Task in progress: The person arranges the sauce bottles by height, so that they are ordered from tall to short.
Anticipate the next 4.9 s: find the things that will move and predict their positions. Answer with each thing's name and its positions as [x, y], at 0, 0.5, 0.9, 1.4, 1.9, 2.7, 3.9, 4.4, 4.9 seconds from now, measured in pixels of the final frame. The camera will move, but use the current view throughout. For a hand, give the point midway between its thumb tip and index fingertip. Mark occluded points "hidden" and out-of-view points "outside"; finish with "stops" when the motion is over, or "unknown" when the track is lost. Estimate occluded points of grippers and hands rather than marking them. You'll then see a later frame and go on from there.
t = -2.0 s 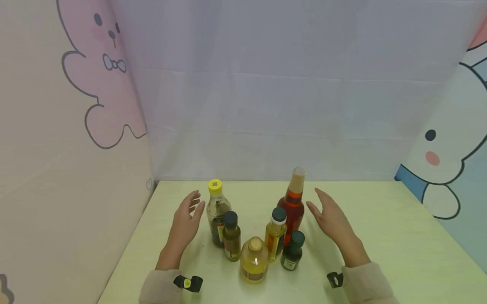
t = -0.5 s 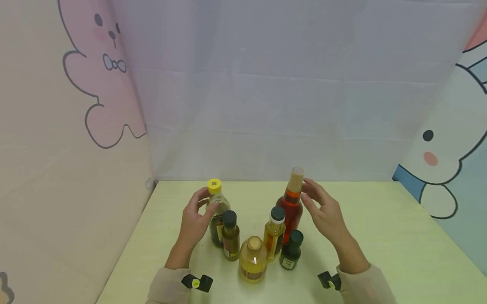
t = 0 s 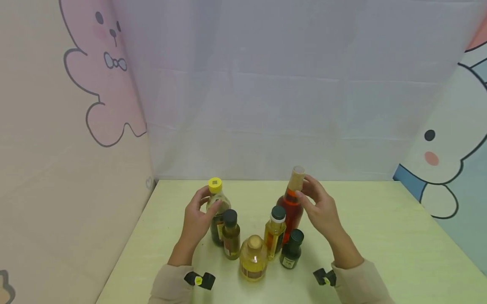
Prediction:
tall red sauce bottle with gold neck: [290, 209] [290, 209] [290, 209] [290, 208] [290, 208] [287, 207] [273, 194] [267, 191] [263, 188]
right hand: [298, 185] [293, 183] [293, 183] [293, 181] [293, 181] [290, 178] [275, 163] [268, 158] [262, 155]

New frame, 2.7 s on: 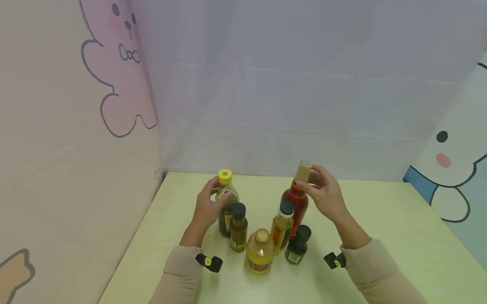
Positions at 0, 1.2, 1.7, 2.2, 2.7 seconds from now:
tall red sauce bottle with gold neck: [295, 203] [281, 190] [275, 186] [272, 183] [263, 179]
right hand: [299, 174] [285, 159] [278, 154] [272, 151] [264, 148]

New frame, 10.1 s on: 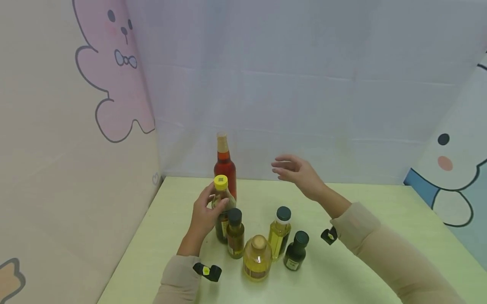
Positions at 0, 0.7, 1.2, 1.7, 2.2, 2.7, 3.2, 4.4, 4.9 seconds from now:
right hand: [274, 165] [280, 173] [279, 183] [281, 192] [283, 202] [282, 209] [280, 213] stops

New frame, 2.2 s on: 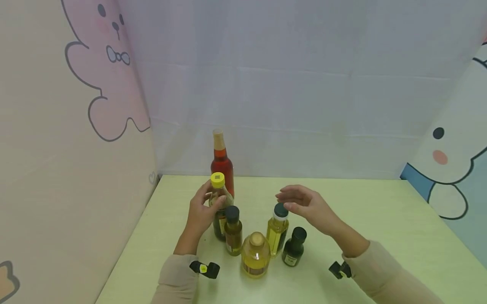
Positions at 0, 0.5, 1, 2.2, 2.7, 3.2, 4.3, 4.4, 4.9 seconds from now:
dark sauce bottle with yellow cap: [221, 208] [221, 208] [221, 208] [225, 206] [227, 203] [232, 199] [240, 187] [240, 186] [242, 182]
left hand: [219, 187] [220, 187] [220, 186] [223, 184] [225, 181] [230, 177] [239, 163] [239, 162] [241, 159]
right hand: [281, 199] [280, 206] [278, 210] stops

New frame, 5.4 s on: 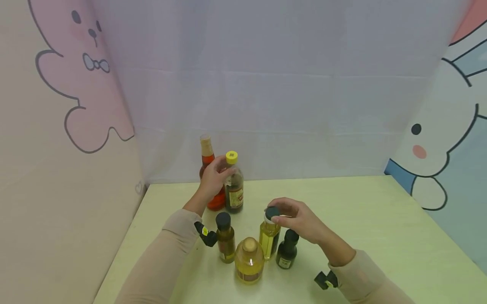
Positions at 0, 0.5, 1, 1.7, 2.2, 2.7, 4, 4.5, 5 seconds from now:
left hand: [232, 162] [234, 161] [232, 160] [232, 159] [232, 158] [228, 157] [220, 174] [220, 182] [221, 194]

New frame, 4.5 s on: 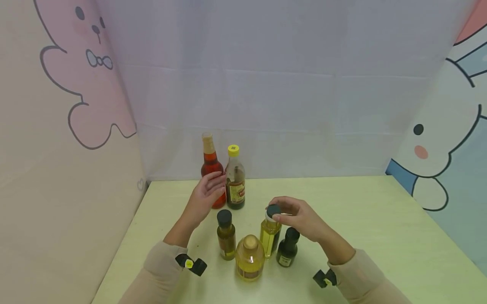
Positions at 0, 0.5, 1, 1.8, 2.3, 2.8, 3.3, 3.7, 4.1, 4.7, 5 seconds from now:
left hand: [222, 180] [222, 192] [221, 200] [222, 213] [225, 216] stops

